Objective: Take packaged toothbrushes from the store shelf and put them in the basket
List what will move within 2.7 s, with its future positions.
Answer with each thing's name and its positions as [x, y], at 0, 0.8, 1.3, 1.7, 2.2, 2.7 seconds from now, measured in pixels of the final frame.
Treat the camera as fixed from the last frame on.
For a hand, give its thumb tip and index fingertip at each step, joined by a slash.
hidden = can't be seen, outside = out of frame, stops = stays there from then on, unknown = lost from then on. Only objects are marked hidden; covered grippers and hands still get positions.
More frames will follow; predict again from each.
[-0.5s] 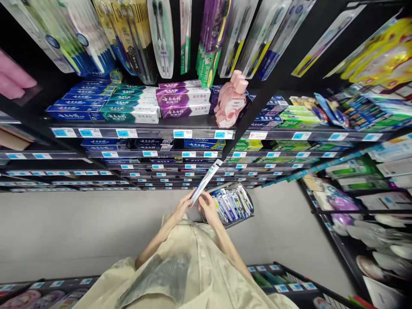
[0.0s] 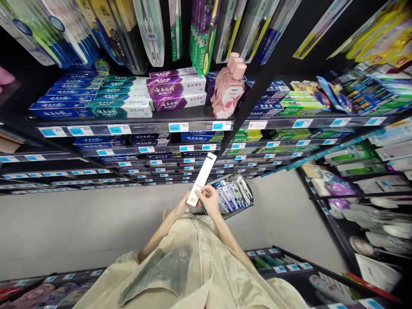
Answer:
white and blue packaged toothbrush: [202, 179] [204, 177] [203, 175] [197, 174] [215, 172] [259, 161]
left hand: [191, 190]/[201, 200] [194, 195]/[193, 191] [192, 189]/[190, 195] [191, 189]/[189, 194] [204, 188]/[201, 191] [248, 182]/[241, 187]
right hand: [196, 191]/[201, 191] [198, 187]/[196, 187] [194, 187]/[192, 186] [190, 189]/[189, 188] [212, 182]/[207, 184] [259, 172]/[255, 177]

